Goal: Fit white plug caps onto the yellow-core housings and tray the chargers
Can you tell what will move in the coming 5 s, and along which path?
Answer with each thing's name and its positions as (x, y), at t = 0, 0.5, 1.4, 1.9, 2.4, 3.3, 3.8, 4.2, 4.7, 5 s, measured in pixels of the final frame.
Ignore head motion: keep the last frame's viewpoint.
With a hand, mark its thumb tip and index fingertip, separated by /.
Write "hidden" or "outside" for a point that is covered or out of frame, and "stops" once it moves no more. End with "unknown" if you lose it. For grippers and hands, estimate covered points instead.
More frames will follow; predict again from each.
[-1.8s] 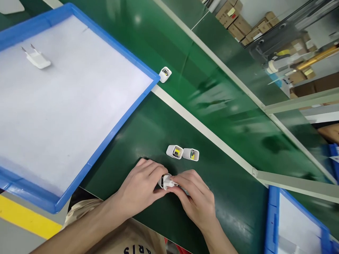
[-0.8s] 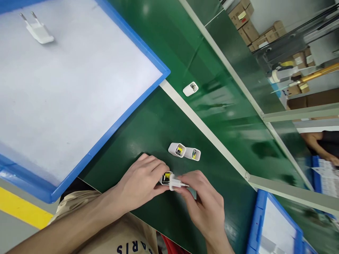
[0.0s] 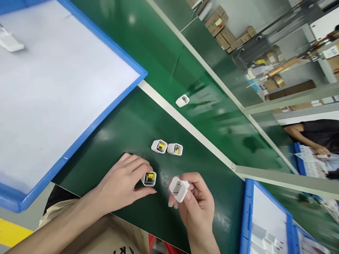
white two-pin plug cap: (179, 188) (183, 214) (183, 233) (191, 226) (224, 228) (183, 207) (187, 210) (185, 209) (184, 207) (188, 216)
white yellow-core housing: (182, 101) (182, 101) (182, 101) (182, 101) (190, 129) (159, 190) (169, 194) (168, 191) stops
left hand: (154, 187)/(151, 174) (195, 211)/(203, 217) (219, 232)/(226, 246) (241, 212)/(228, 215) (229, 153)/(230, 150) (182, 210)/(178, 207) (182, 211)/(178, 208) (180, 212)/(178, 208) (181, 211)/(177, 209) (182, 209)/(178, 208)
right hand: (183, 190)/(177, 185) (198, 214)/(182, 207) (221, 243)/(205, 239) (234, 242)/(213, 237) (265, 248)/(235, 237) (197, 219)/(190, 215) (197, 218)/(191, 216) (201, 219)/(193, 228) (201, 222)/(191, 225) (191, 217)/(184, 216)

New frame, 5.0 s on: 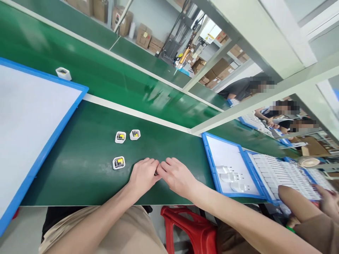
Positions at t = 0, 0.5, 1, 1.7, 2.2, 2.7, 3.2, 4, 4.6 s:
white two-pin plug cap: (162, 171) (163, 175) (145, 193) (124, 214) (151, 229) (162, 170) (153, 168) (153, 168) (158, 169)
white yellow-core housing: (159, 172) (159, 175) (147, 167) (144, 168) (149, 175) (151, 172) stops
left hand: (159, 171)/(155, 171) (167, 183)/(162, 178) (152, 171)/(149, 166) (153, 177)/(145, 169) (150, 180)/(150, 173) (148, 174)/(149, 170) (148, 171)/(150, 169) (153, 170)/(152, 169) (155, 176)/(154, 170)
right hand: (165, 171)/(161, 174) (173, 174)/(164, 171) (161, 158)/(162, 150) (146, 201)/(145, 194) (150, 223)/(149, 219) (158, 173)/(157, 168) (155, 170)/(154, 170) (158, 169)/(157, 177) (156, 170)/(159, 170)

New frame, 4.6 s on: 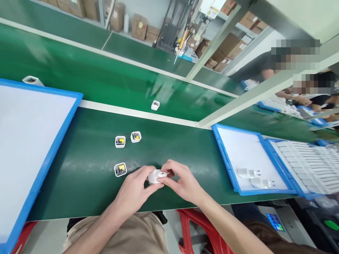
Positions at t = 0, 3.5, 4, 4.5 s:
white yellow-core housing: (33, 81) (148, 135) (152, 139) (153, 138)
white two-pin plug cap: hidden hidden (114, 145) (171, 134)
left hand: (159, 182)/(158, 175) (46, 124)/(44, 119) (116, 140)/(113, 141) (157, 150)/(157, 133)
right hand: (159, 176)/(163, 176) (152, 136)/(154, 121) (155, 151)/(155, 141) (163, 141)/(164, 141)

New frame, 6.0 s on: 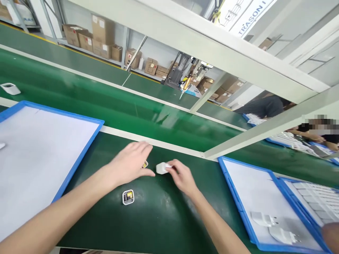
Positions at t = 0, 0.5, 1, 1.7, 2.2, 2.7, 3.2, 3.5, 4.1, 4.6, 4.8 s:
white yellow-core housing: (161, 168) (186, 165) (221, 162) hidden hidden hidden hidden hidden hidden hidden hidden
white two-pin plug cap: (167, 167) (193, 164) (227, 161) hidden hidden hidden hidden hidden hidden hidden hidden
white two-pin plug cap: hidden outside (115, 173) (146, 156) (147, 159) (147, 159) (147, 157) (148, 158) (154, 158) (149, 160) (147, 158)
left hand: (153, 173)/(151, 150) outside (114, 179)/(107, 180) (146, 164)/(143, 160) (150, 166)/(146, 164) stops
right hand: (172, 167)/(171, 168) (129, 169)/(128, 160) (171, 179)/(170, 164) (144, 161)/(145, 158) (150, 163)/(148, 162) (150, 162)/(149, 162) (151, 162)/(148, 160) (147, 162)/(148, 163) (155, 161)/(155, 159) (151, 164)/(151, 164) (152, 162)/(150, 163)

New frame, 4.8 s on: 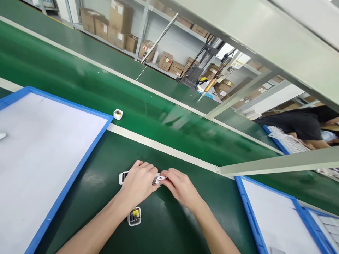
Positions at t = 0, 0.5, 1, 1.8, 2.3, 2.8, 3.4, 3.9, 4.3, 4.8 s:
white yellow-core housing: (156, 181) (157, 181) (158, 181) (248, 188) hidden hidden (267, 207) stops
white two-pin plug cap: (160, 178) (160, 178) (161, 179) (263, 193) hidden hidden (279, 210) stops
white yellow-core housing: (118, 114) (118, 114) (118, 114) (118, 114) (118, 114) (118, 114) (118, 114) (118, 114) (167, 194) (172, 199)
white two-pin plug cap: hidden hidden hidden hidden outside outside (148, 205) (178, 214) (200, 208) (184, 203)
left hand: (158, 182)/(155, 178) (158, 183)/(155, 178) (156, 182)/(155, 179) (145, 175)/(146, 164) (85, 203)/(94, 194) outside/(11, 161) (146, 205)/(148, 197) (171, 219)/(173, 198) (161, 197)/(171, 187) (166, 201)/(164, 195)
right hand: (163, 179)/(160, 178) (165, 177)/(163, 182) (162, 178)/(162, 184) (262, 195)/(264, 196) unknown

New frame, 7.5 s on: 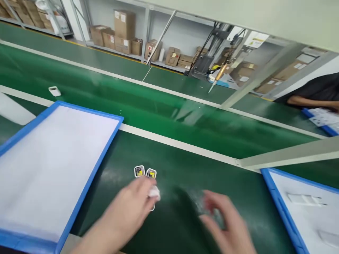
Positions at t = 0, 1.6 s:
white two-pin plug cap: (154, 192) (168, 178)
white yellow-core housing: (151, 174) (164, 180)
left hand: (147, 191)/(150, 184) (166, 182)/(164, 179)
right hand: (192, 215)/(189, 197) (167, 181)/(166, 180)

